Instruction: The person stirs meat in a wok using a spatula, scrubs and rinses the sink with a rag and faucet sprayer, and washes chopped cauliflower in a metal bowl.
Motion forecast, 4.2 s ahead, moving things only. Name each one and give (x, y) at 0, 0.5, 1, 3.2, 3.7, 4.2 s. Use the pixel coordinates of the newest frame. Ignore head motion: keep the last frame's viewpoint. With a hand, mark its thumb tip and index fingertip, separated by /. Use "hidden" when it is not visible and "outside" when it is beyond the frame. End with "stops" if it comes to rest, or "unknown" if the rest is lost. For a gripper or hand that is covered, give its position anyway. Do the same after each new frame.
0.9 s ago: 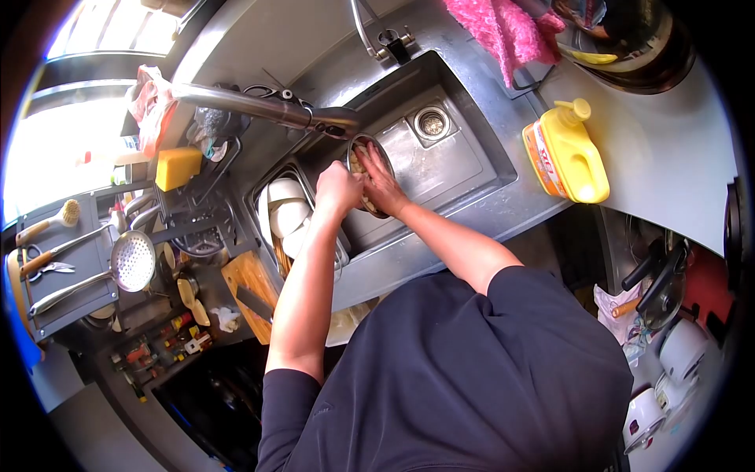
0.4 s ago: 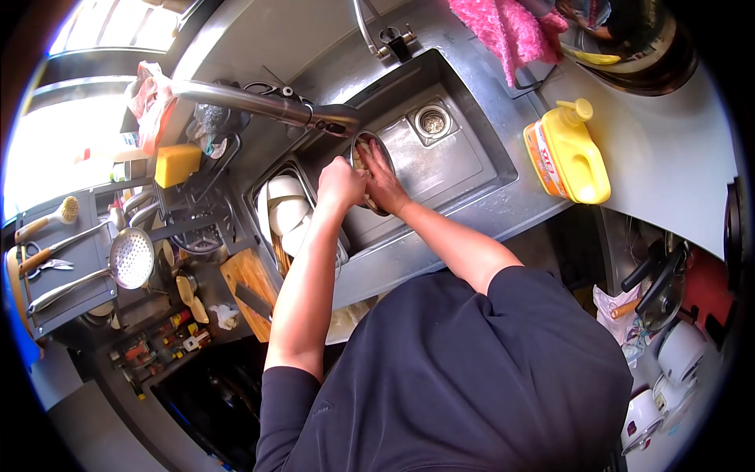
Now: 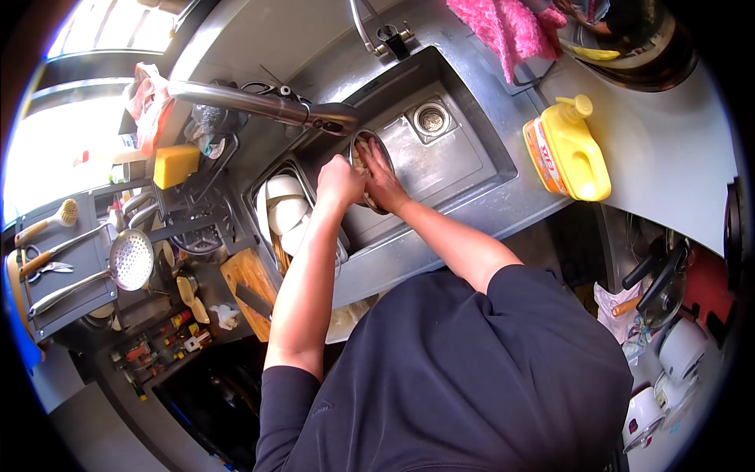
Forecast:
metal bowl of chopped cauliflower: (372, 172) (373, 170) (374, 171) (337, 238) (292, 305) (303, 343)
left hand: (359, 173)/(349, 175) (361, 170)/(350, 172) (362, 170)/(353, 175) (336, 275)/(332, 258) (311, 334)/(306, 329) (324, 366)/(321, 361)

